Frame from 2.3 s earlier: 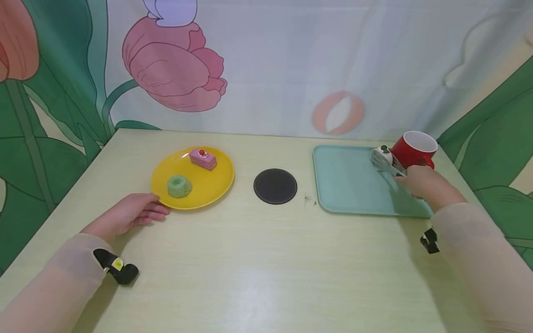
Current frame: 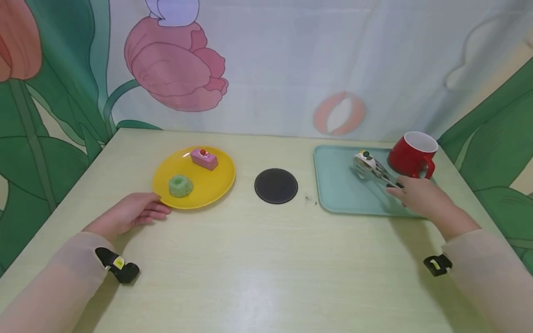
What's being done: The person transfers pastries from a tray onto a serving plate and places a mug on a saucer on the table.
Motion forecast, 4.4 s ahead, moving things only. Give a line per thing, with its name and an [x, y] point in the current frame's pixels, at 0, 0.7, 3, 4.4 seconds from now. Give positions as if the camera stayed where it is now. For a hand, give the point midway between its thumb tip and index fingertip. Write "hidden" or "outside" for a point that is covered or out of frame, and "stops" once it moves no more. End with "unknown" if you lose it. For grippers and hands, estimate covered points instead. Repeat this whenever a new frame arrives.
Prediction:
metal serving tongs: [390, 180] [378, 183] [346, 187] [319, 187]
white cake slice: [365, 161] [352, 164] [318, 167] [290, 168]
right hand: [380, 190] [371, 193] [342, 191] [319, 188]

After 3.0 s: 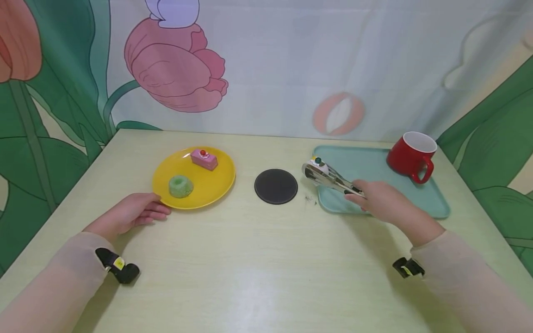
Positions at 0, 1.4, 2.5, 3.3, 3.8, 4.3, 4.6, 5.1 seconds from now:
metal serving tongs: [346, 187] [319, 187] [300, 182] [283, 181] [272, 181] [265, 181] [258, 181] [251, 180]
white cake slice: [317, 167] [290, 168] [271, 164] [254, 166] [244, 166] [236, 169] [230, 169] [224, 169]
right hand: [342, 191] [318, 188] [300, 184] [285, 183] [277, 186] [271, 189] [264, 187] [259, 189]

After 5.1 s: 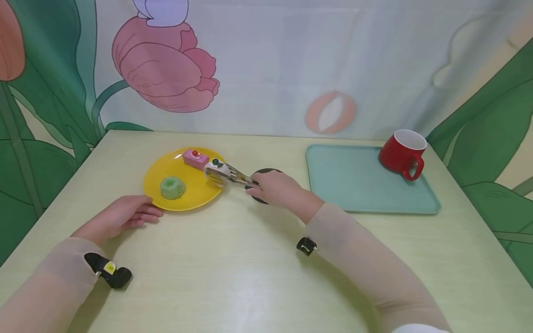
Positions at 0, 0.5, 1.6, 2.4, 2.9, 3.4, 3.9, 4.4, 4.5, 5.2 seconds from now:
metal serving tongs: [244, 180] [234, 183] [221, 185] [221, 186] [223, 188] [227, 189] [233, 190] [239, 190] [242, 191] [261, 193]
white cake slice: [217, 169] [208, 173] [199, 175] stops
right hand: [252, 189] [244, 191] [234, 192] [234, 193] [236, 193] [241, 195] [244, 195] [250, 198] [252, 198] [269, 198]

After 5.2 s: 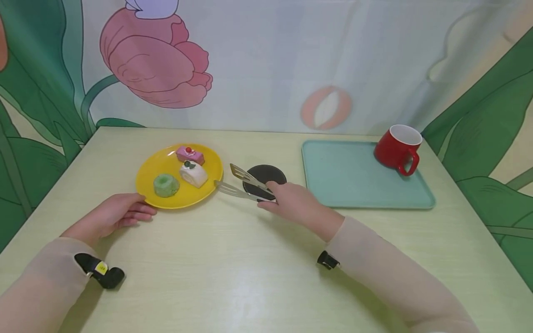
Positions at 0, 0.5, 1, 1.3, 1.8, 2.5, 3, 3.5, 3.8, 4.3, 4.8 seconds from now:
metal serving tongs: [257, 191] [275, 192] [289, 193] [294, 194] [310, 196] [333, 198] [345, 199] [356, 200] [363, 201] [376, 204] [398, 211]
right hand: [264, 195] [280, 195] [293, 199] [298, 201] [311, 203] [331, 203] [341, 205] [350, 206] [355, 207] [366, 210] [389, 212]

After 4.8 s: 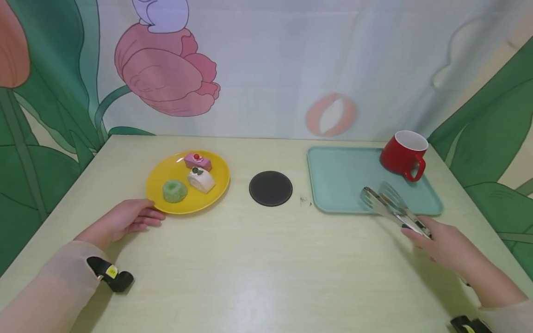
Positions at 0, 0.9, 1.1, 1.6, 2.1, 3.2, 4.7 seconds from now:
metal serving tongs: [405, 216] [422, 221] [423, 221] [427, 221] [429, 222] [436, 229] [435, 225]
right hand: [396, 217] [416, 224] [418, 223] [419, 224] [420, 228] [426, 231] [426, 223]

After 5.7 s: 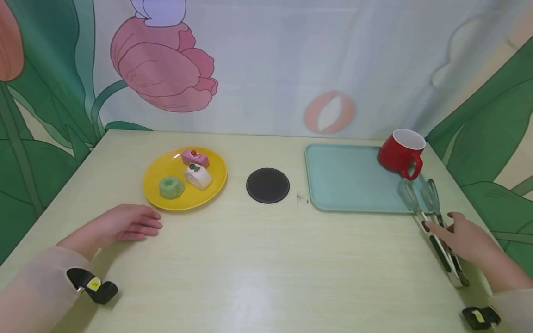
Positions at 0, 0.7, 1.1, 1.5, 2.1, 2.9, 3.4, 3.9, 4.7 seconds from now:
left hand: [168, 211] [217, 219] [232, 224] [252, 225] [258, 221] stops
right hand: [428, 213] [426, 192] [424, 186] [414, 174] [412, 168] unknown

